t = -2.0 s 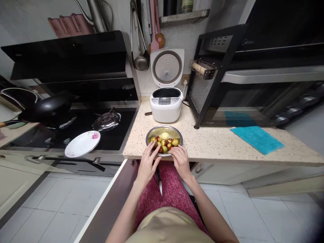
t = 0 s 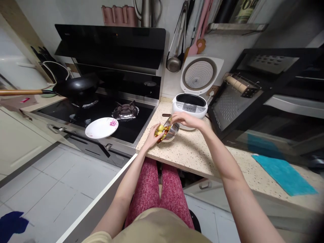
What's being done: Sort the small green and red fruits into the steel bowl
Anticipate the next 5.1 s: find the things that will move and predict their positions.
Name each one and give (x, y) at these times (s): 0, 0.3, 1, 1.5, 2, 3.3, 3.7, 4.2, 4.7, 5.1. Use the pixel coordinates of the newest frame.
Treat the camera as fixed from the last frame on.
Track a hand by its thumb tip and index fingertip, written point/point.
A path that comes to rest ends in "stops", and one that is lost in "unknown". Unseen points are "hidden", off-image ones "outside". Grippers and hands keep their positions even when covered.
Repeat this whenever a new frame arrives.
steel bowl: (169, 130) (172, 131) (176, 134) (179, 139) (189, 146) (186, 145) stops
orange-red jujube: hidden hidden hidden (163, 200) (145, 166) hidden (164, 152) (166, 151) (156, 150) (157, 150)
green jujube: hidden hidden (153, 139) (153, 139) (135, 164) (132, 172) (186, 156) (178, 147) (164, 135) (167, 136)
left hand: (164, 133)/(161, 124) (163, 133)/(161, 125) (169, 188)/(169, 183) (165, 204)/(162, 197) (148, 171)/(146, 165) (142, 175)/(144, 172) (166, 158)/(165, 150) (166, 153)/(167, 146) (157, 152)/(155, 146) (157, 152)/(157, 147)
right hand: (175, 122)/(169, 127) (179, 121)/(172, 125) (185, 126)/(179, 129) (190, 136)/(186, 141) (204, 147)/(198, 151) (136, 174)/(123, 168) (182, 160)/(178, 151) (175, 147)/(169, 143) (162, 142)/(157, 139) (171, 151)/(167, 144)

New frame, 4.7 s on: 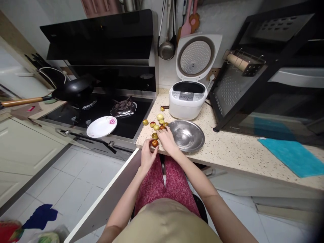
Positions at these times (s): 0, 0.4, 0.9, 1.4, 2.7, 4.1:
orange-red jujube: (155, 143) (155, 143) (172, 139) (181, 142) (181, 139) (181, 139)
green jujube with a brownish side: (154, 136) (154, 136) (154, 136) (154, 136) (163, 137) (193, 147)
left hand: (157, 146)/(155, 140) (157, 146)/(156, 140) (172, 143)/(172, 137) (178, 143)/(183, 139) (163, 140)/(165, 133) (170, 140)/(172, 133)
right hand: (161, 135)/(157, 133) (170, 143)/(166, 136) (182, 156)/(177, 150) (181, 159)/(178, 155) stops

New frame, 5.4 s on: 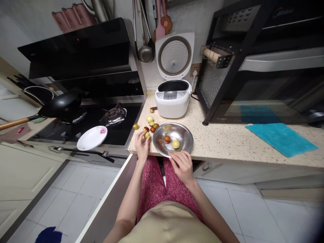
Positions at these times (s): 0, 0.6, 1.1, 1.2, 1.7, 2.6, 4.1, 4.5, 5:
green jujube: (147, 135) (164, 145) (170, 146) stops
dark red mottled jujube: (146, 129) (146, 129) (146, 129) (146, 129) (146, 129) (145, 130) (166, 139) stops
left hand: (149, 136)/(148, 132) (165, 147)/(169, 142) (168, 148)/(172, 146) (168, 148)/(172, 145) (163, 147)/(169, 141) (146, 135)/(150, 130) (155, 134)/(159, 129) (149, 126)/(154, 115) (148, 123)/(149, 117)

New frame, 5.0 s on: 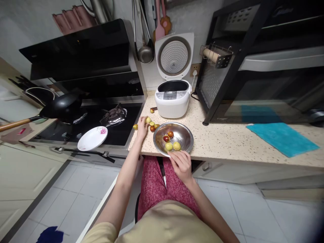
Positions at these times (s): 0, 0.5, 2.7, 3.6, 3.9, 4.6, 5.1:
large pale green jujube: (148, 120) (173, 134) stops
small red and yellow jujube: (152, 110) (152, 110) hidden (164, 125) (167, 135) (170, 141) (170, 141)
left hand: (148, 123)/(149, 117) (171, 136)/(178, 129) (150, 134)/(145, 123) (151, 135)/(147, 125) (151, 135)/(148, 125) (152, 136)/(151, 126) (152, 137)/(153, 126)
right hand: (172, 157)/(167, 153) (172, 156)/(167, 151) (145, 118)/(143, 113) (165, 128)/(159, 123) (173, 142)/(163, 140) (175, 149)/(166, 144) (175, 158)/(169, 151)

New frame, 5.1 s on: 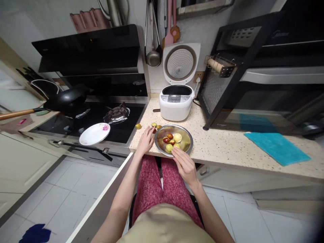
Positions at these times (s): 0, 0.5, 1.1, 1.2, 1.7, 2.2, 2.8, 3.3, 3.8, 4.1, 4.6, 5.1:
red-brown jujube: (154, 130) (159, 135) (168, 145) (168, 146) (167, 153) (167, 157) (168, 164) stops
small olive-green jujube: (154, 124) (154, 124) (154, 124) (154, 124) (154, 124) (154, 124) (154, 124) (154, 126) (155, 127) (158, 131) (160, 133) (162, 150)
left hand: (153, 137)/(155, 127) (153, 136)/(155, 133) (165, 146)/(168, 142) (166, 146)/(169, 142) (164, 148)/(169, 144) (167, 151)/(173, 148) (153, 130)/(151, 121) (154, 130)/(158, 125) (155, 129)/(157, 123) (157, 130)/(160, 125) (157, 131)/(160, 126) (156, 130)/(160, 128)

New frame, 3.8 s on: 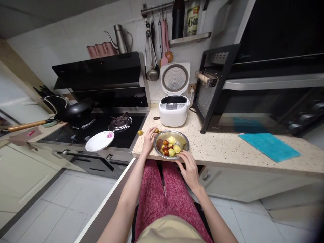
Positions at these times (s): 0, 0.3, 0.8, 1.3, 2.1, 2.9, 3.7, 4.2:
steel bowl: (172, 144) (172, 144) (171, 144) (171, 144) (172, 145) (171, 145) (173, 146) (179, 144)
small olive-green jujube: (156, 130) (159, 132) (161, 132) (163, 141) stops
brown and green jujube: hidden hidden hidden hidden hidden (152, 130) (173, 135) (173, 135)
left hand: (156, 133)/(158, 128) (158, 134)/(160, 129) (158, 135)/(160, 131) (157, 135)/(160, 132) (157, 138)/(162, 131) (153, 133)/(153, 128) (159, 139)/(160, 133) (160, 144)/(160, 136)
right hand: (178, 161)/(177, 155) (178, 160)/(177, 154) (178, 160)/(177, 153) (178, 161)/(176, 153) (177, 161)/(176, 153) (179, 159)/(178, 154) (180, 160)/(179, 155) (188, 158)/(188, 153)

